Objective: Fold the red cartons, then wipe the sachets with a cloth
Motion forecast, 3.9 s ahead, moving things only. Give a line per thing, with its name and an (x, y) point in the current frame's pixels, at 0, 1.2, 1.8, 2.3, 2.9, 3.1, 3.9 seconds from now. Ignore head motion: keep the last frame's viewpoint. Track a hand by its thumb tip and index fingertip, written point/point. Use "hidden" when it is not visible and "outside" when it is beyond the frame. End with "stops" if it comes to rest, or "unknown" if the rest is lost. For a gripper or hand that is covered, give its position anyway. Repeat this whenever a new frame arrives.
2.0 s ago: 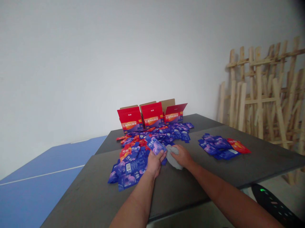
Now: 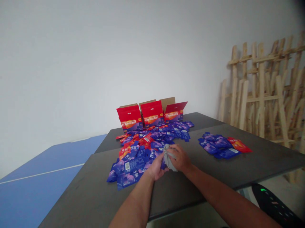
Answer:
grey cloth: (169, 159) (170, 161) (170, 158) (168, 162) (170, 160) (165, 168) (172, 160)
purple sachet: (163, 160) (163, 154) (160, 155) (162, 161) (158, 155) (159, 158) (162, 152)
left hand: (166, 152)/(169, 156) (164, 151)/(164, 146) (158, 148)/(165, 149) (163, 149)/(169, 154) (157, 147)/(164, 151) (162, 149)/(167, 155) (163, 149)/(162, 148)
right hand: (169, 154)/(165, 151) (168, 155)/(165, 153) (171, 152)/(168, 149) (165, 156)/(162, 154) (168, 153)/(166, 151) (162, 164)/(159, 162) (172, 149)/(168, 148)

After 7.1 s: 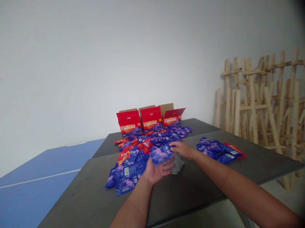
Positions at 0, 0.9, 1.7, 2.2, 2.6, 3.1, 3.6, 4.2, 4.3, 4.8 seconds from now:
grey cloth: (177, 165) (171, 166) (166, 169) (172, 161) (171, 161) (167, 166) (173, 159) (166, 169) (168, 164) (173, 158)
purple sachet: (161, 154) (157, 158) (157, 160) (165, 165) (159, 160) (161, 165) (159, 159) (162, 164) (163, 165) (158, 161)
left hand: (157, 153)/(169, 156) (152, 151)/(161, 150) (155, 150)/(166, 154) (165, 156)/(169, 156) (156, 152)/(163, 154) (163, 155)/(167, 159) (157, 153)/(162, 158) unknown
right hand: (170, 149)/(168, 148) (167, 159)/(166, 154) (162, 169)/(160, 162) (171, 154)/(169, 152) (170, 156)/(168, 153) (166, 161)/(162, 157) (173, 150)/(172, 148) (165, 164)/(162, 160) (168, 157)/(166, 154) (174, 148)/(174, 147)

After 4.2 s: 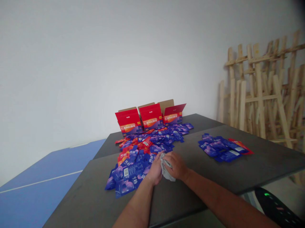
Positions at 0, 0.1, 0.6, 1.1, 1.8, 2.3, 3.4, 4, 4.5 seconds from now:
grey cloth: (166, 168) (168, 164) (174, 157) (168, 171) (175, 156) (163, 174) (162, 175) (172, 160) (170, 164)
purple sachet: (162, 164) (163, 165) (158, 160) (158, 159) (165, 164) (159, 159) (159, 158) (166, 165) (157, 158)
right hand: (165, 164)/(162, 160) (168, 157)/(166, 153) (175, 147)/(175, 145) (164, 165)/(161, 164) (175, 148)/(173, 145) (161, 173)/(158, 170) (161, 171)/(158, 168) (172, 150)/(171, 149) (169, 154)/(167, 151)

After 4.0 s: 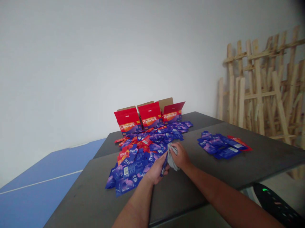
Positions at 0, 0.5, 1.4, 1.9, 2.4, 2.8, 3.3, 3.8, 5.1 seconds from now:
grey cloth: (172, 158) (170, 162) (173, 160) (173, 160) (173, 160) (173, 160) (173, 160) (173, 160) (167, 163)
purple sachet: (165, 163) (156, 156) (176, 140) (204, 139) (229, 138) stops
purple sachet: hidden hidden hidden hidden hidden hidden hidden (178, 132) (157, 157)
left hand: (167, 155)/(171, 156) (156, 151)/(160, 151) (167, 156)/(165, 154) (170, 158)/(168, 156) (170, 158)/(169, 156) (170, 159)/(169, 157) (170, 159)/(170, 157) (167, 155)/(168, 156) (152, 148)/(161, 152)
right hand: (171, 148)/(170, 147) (169, 152)/(167, 149) (179, 136)/(182, 141) unknown

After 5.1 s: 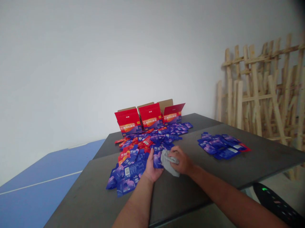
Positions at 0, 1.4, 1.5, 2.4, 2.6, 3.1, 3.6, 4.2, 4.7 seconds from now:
grey cloth: (169, 163) (169, 166) (168, 170) (172, 161) (168, 167) (175, 155) (166, 169) (176, 154) (168, 168)
left hand: (153, 148)/(162, 152) (155, 149)/(163, 149) (158, 150)/(166, 152) (159, 155)/(161, 151) (160, 156)/(163, 153) (160, 157)/(164, 152) (162, 151)/(167, 155) (161, 152)/(160, 151) (159, 151)/(157, 148)
right hand: (171, 161)/(168, 156) (168, 164)/(164, 161) (167, 168)/(163, 165) (171, 157)/(168, 154) (168, 166)/(164, 162) (174, 151)/(172, 148) (166, 168)/(160, 164) (176, 147)/(173, 144) (165, 167)/(161, 162)

